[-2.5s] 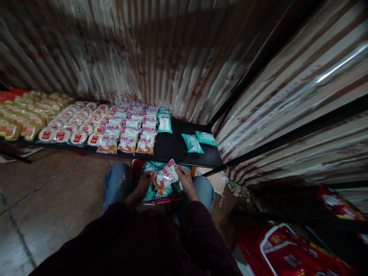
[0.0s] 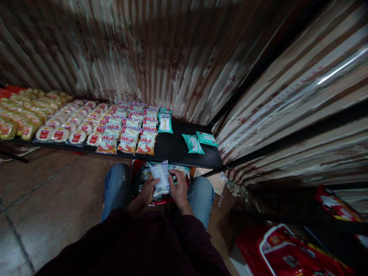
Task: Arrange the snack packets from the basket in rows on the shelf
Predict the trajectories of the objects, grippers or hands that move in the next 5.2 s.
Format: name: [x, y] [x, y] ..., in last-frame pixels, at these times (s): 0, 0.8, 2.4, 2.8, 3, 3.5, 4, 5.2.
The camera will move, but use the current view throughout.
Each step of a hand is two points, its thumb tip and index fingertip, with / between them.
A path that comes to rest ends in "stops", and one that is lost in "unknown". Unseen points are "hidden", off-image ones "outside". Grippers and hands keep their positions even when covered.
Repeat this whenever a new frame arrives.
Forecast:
white and orange snack packet with striped edges: [160, 179] [159, 179] [150, 149] [149, 148] [150, 148] [151, 147] [152, 144] [152, 141]
left hand: [161, 178]/[162, 172] [157, 175]/[159, 173] [145, 157]/[145, 148] [147, 156]/[142, 145] [147, 157]/[142, 145] [148, 156]/[143, 144] [149, 153]/[144, 142] [150, 150]/[144, 139]
right hand: [170, 176]/[168, 172] [164, 183]/[163, 178] [148, 152]/[155, 143] [151, 147]/[154, 141] [151, 147]/[154, 142] [152, 145]/[154, 141] [153, 143]/[155, 140] [151, 139]/[156, 137]

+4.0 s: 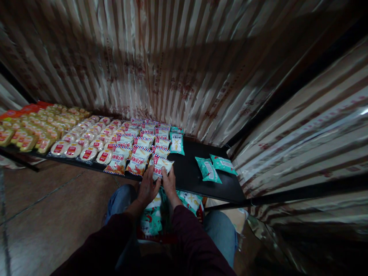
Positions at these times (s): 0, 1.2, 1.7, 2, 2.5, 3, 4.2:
white and orange snack packet with striped edges: [162, 169] [162, 165] [162, 164] [161, 163] [161, 162] [161, 163] [158, 162]
left hand: [158, 179]/[154, 166] [159, 174]/[154, 162] [159, 175]/[156, 163] [159, 175]/[156, 163] [160, 173]/[158, 161] [163, 173]/[163, 161] [162, 170]/[160, 157]
right hand: [163, 168]/[165, 163] [161, 162]/[166, 159] [161, 161]/[166, 158] [160, 161]/[165, 157] [161, 161]/[165, 157] [170, 147]/[168, 143] [161, 152]/[160, 145]

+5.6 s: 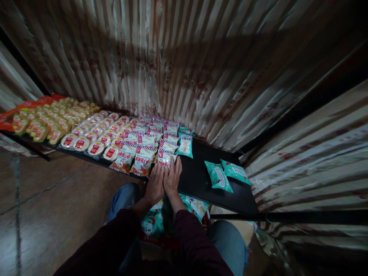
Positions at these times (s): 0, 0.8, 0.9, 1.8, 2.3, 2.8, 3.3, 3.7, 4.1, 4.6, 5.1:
left hand: [163, 180]/[165, 169] [147, 166]/[141, 154] [147, 164]/[141, 152] [151, 164]/[147, 152] [149, 165]/[143, 152] [151, 161]/[143, 148] stops
right hand: [167, 167]/[172, 157] [158, 166]/[163, 156] [159, 165]/[163, 155] [158, 164]/[164, 155] [157, 167]/[169, 157] [152, 142]/[152, 134] [149, 135]/[149, 135] [159, 144]/[163, 135] [157, 175]/[168, 164] [159, 170]/[164, 159] [163, 176]/[171, 164]

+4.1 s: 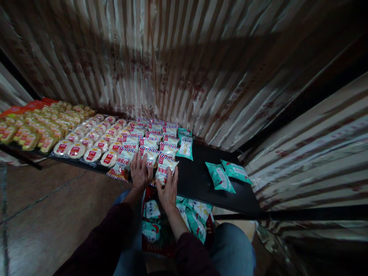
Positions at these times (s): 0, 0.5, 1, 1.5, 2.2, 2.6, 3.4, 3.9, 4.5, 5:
left hand: [151, 166]/[146, 155] [152, 166]/[148, 154] [152, 167]/[145, 154] [160, 211]/[163, 198] [158, 207]/[161, 204] [160, 206]/[160, 203] [158, 202]/[160, 201] [165, 211]/[162, 210] [171, 211]/[169, 207] [172, 208]/[169, 202]
right hand: [159, 180]/[169, 168] [160, 175]/[165, 162] [165, 180]/[172, 168] [185, 221]/[184, 208] [176, 226]/[171, 214] [175, 224]/[174, 214] [178, 223]/[177, 219] [182, 226]/[179, 224] [181, 226]/[176, 221] [178, 229]/[174, 219]

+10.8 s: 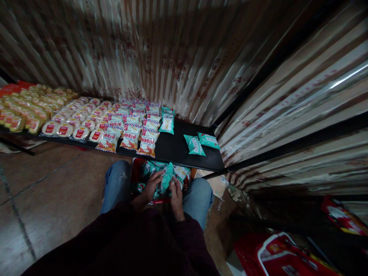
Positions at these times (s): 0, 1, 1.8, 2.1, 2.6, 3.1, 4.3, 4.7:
teal snack packet: [167, 178] [165, 181] [170, 172] [170, 167] [172, 155] [172, 144] [169, 130] [169, 129]
left hand: [162, 177]/[163, 172] [161, 174]/[160, 172] [165, 168]/[164, 163] [166, 163]/[164, 161] [166, 153]/[166, 151] [167, 151]/[166, 144] [167, 144]/[166, 132] [166, 143]/[166, 132]
right hand: [173, 183]/[172, 177] [169, 186]/[171, 178] [175, 176]/[171, 174] [176, 170]/[172, 171] [178, 158]/[174, 159] [178, 146]/[174, 146] [174, 131]/[171, 134] [174, 131]/[173, 131]

